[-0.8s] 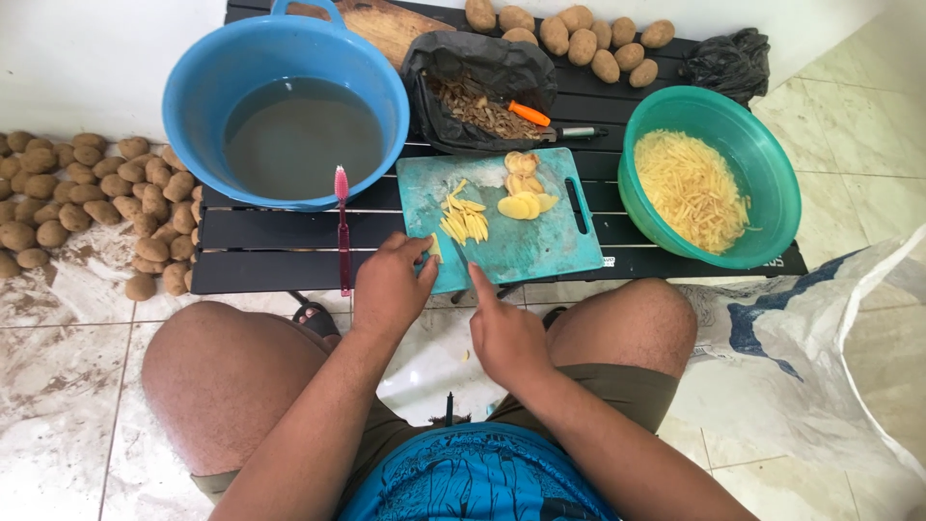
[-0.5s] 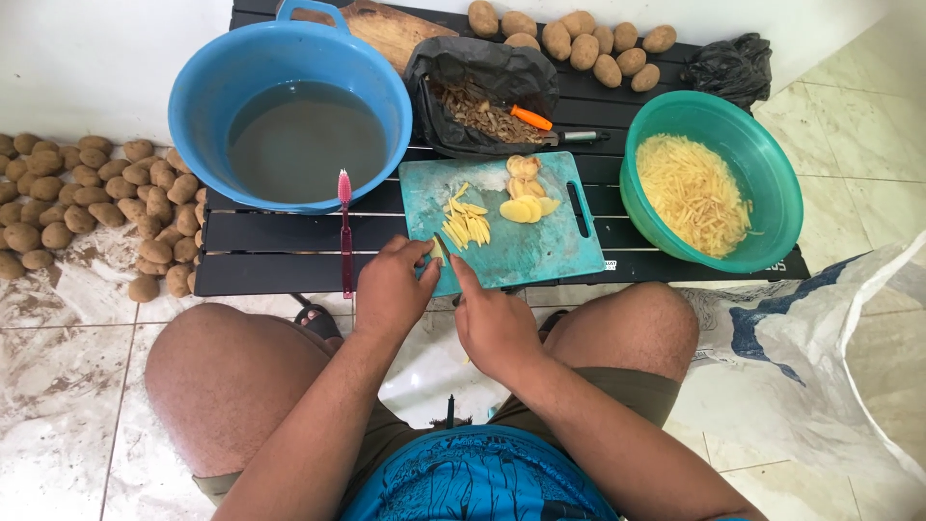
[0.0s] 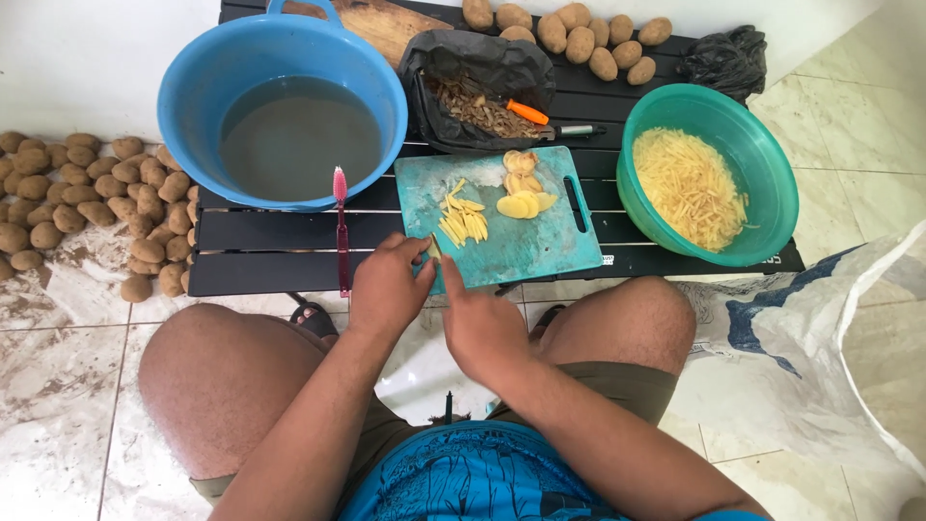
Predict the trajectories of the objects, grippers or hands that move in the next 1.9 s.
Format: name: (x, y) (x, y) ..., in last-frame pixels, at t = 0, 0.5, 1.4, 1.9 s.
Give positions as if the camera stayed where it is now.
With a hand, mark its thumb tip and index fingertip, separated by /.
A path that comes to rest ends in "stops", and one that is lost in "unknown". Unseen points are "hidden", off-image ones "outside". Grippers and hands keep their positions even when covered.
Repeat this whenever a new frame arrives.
right hand: (455, 310)/(450, 260) (477, 313)/(469, 264) (456, 320)/(450, 268) (468, 305)/(459, 254)

